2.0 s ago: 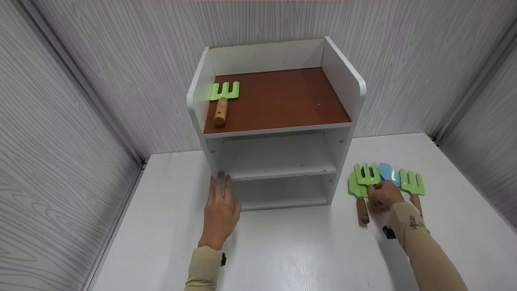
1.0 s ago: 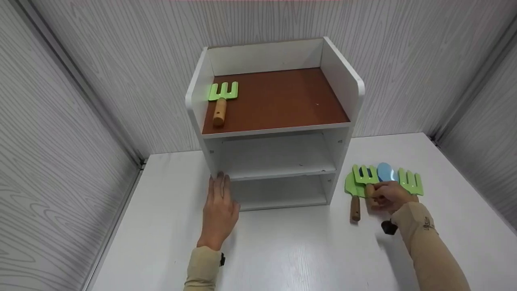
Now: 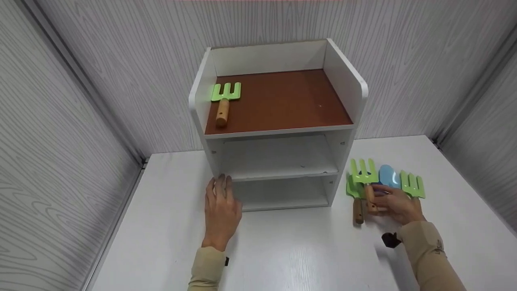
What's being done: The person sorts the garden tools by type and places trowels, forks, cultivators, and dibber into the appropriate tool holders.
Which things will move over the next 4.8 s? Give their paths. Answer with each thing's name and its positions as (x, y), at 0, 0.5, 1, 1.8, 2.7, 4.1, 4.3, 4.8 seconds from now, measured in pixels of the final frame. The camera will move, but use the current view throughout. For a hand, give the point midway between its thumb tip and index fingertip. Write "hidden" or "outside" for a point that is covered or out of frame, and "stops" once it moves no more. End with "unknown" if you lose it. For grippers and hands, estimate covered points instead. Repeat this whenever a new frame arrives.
green garden fork with wooden handle: (368, 184) (364, 184) (364, 185) (364, 185) (366, 180) (354, 175) (353, 174) (349, 173)
right hand: (367, 188) (363, 189) (361, 191) (363, 193) (363, 187) (349, 181) (347, 180) (345, 178)

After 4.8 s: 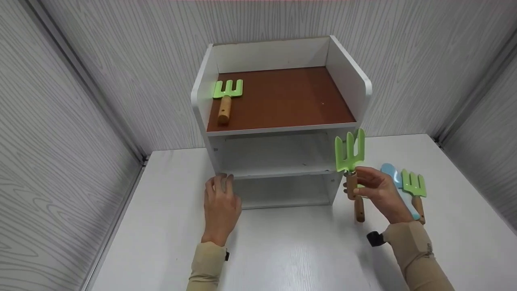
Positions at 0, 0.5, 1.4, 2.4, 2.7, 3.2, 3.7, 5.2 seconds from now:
green garden fork with wooden handle: (351, 171) (342, 168) (325, 165) (309, 163) (305, 162) (295, 155) (291, 148) (282, 111)
right hand: (347, 176) (338, 173) (324, 170) (310, 170) (306, 170) (297, 164) (293, 159) (286, 118)

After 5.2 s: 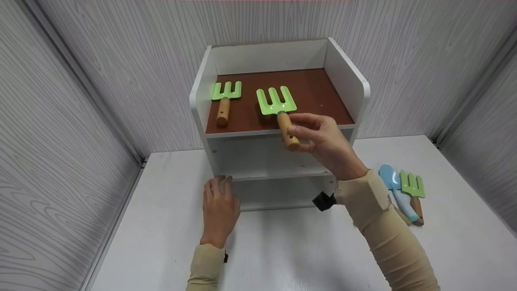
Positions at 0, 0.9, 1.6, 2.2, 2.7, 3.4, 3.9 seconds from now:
green garden fork with wooden handle: (281, 113) (265, 97) (264, 92) stops
right hand: (285, 120) (262, 98) (260, 91) (264, 89) (270, 86) (277, 87) (285, 93)

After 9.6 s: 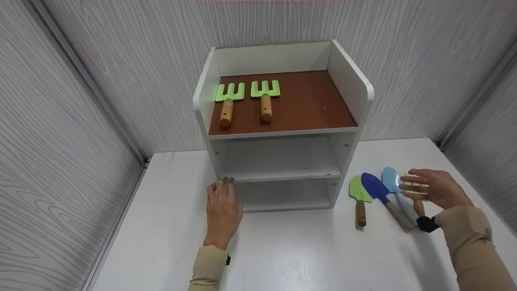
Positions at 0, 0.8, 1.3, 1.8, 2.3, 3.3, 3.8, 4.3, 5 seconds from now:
green garden fork with wooden handle: (418, 199) (418, 199) (418, 199) (418, 199) (418, 200) (424, 204) (425, 194) (427, 183) (417, 184)
right hand: (402, 168) (419, 179) unknown

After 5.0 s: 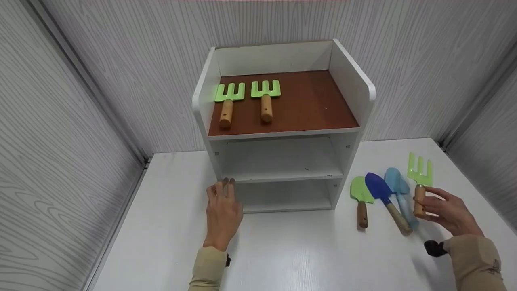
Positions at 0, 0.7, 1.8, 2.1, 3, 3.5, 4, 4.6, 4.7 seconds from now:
green garden fork with wooden handle: (420, 185) (410, 180) (396, 173) (392, 174) (386, 173) (379, 175) (369, 174) (363, 173) (362, 173)
right hand: (415, 190) (405, 186) (394, 181) (390, 182) (383, 181) (377, 182) (367, 182) (360, 181) (359, 181)

